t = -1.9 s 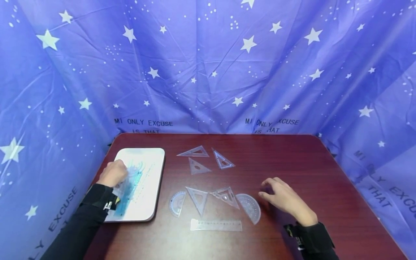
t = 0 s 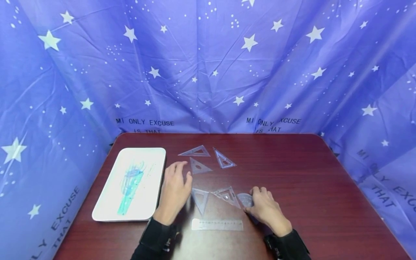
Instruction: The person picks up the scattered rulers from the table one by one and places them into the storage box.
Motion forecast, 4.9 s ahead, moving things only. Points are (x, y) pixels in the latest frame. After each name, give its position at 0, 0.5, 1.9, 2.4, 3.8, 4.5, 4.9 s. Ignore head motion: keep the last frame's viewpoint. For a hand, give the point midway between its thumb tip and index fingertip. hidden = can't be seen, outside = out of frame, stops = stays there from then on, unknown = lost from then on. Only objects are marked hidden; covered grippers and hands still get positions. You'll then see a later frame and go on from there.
clear plastic protractor: (247, 201) (248, 194) (218, 186) (189, 172) (140, 178) hidden hidden
left hand: (190, 168) (204, 177) (219, 181) (188, 166) (144, 172) (156, 163) (167, 161)
right hand: (251, 204) (253, 194) (229, 183) (244, 192) (260, 204) (253, 196) (236, 202)

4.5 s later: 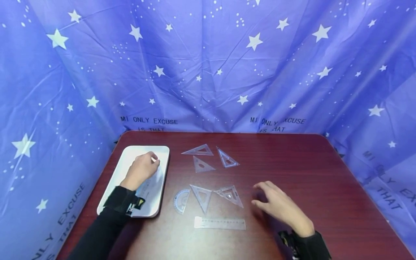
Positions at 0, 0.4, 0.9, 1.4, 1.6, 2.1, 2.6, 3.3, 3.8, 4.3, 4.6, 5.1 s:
clear straight ruler: (220, 223) (220, 223) (220, 223) (217, 221) (219, 220) (226, 189) (220, 177) (205, 170) (178, 161) (146, 171) (150, 175) (151, 178)
left hand: (159, 161) (171, 159) (180, 165) (181, 166) (184, 168) (197, 176) (220, 180) (209, 172) (177, 160) (150, 168) (148, 176) (147, 180)
right hand: (256, 196) (239, 201) (225, 222) (228, 224) (231, 222) (238, 193) (230, 183) (231, 182) (245, 185) (253, 199) (256, 201) (258, 201)

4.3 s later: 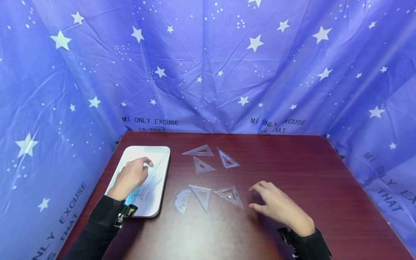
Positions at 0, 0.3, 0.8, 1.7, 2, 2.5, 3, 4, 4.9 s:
clear straight ruler: (147, 171) (151, 176) (152, 178) hidden hidden hidden hidden hidden hidden
blue-tinted clear set square: (228, 160) (228, 160) (228, 160) (228, 160) (228, 160) (224, 156) (230, 158) (219, 176) (202, 171)
left hand: (151, 168) (149, 176) (147, 180) (173, 160) (185, 169) (196, 176) (199, 178) (213, 181) (204, 177)
right hand: (253, 200) (256, 202) (259, 201) (240, 164) (232, 161) (232, 160) (238, 162) (225, 180) (219, 187)

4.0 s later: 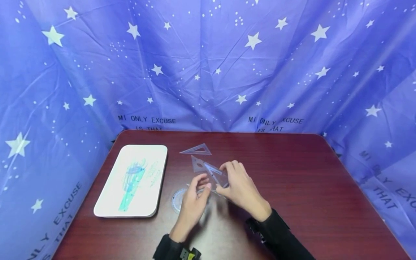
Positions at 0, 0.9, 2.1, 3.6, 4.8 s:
blue-tinted clear set square: (217, 176) (201, 171) (137, 176) hidden hidden
left hand: (211, 181) (202, 177) (135, 173) (135, 170) (175, 184)
right hand: (223, 180) (218, 186) (257, 198) (238, 178) (201, 147)

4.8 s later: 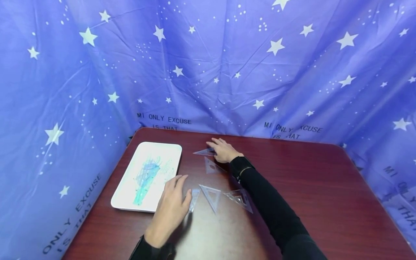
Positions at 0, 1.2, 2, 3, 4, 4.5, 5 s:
clear narrow set square: (207, 152) (213, 159) (214, 174) (191, 161) (156, 170) (156, 171) hidden
left hand: (190, 183) (201, 180) (211, 175) (190, 152) (158, 165) (159, 167) (174, 157)
right hand: (215, 149) (222, 163) (222, 183) (246, 181) (271, 200) (266, 202) (255, 194)

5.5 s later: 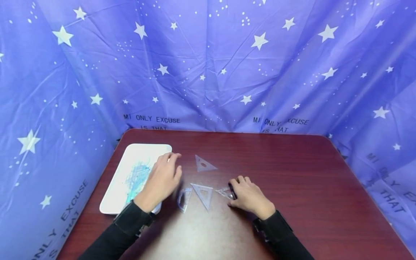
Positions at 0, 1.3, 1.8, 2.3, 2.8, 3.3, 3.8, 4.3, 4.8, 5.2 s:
clear set square with markings: (229, 194) (237, 185) (227, 177) (224, 179) (210, 178) (173, 163) (154, 172) (149, 176) hidden hidden
left hand: (182, 161) (211, 173) (218, 175) (219, 178) (206, 170) (172, 156) (156, 166) (152, 172) (155, 165) (165, 165)
right hand: (233, 195) (244, 187) (233, 178) (225, 180) (232, 178) (244, 190) (253, 197) (255, 201) (252, 194) (239, 174)

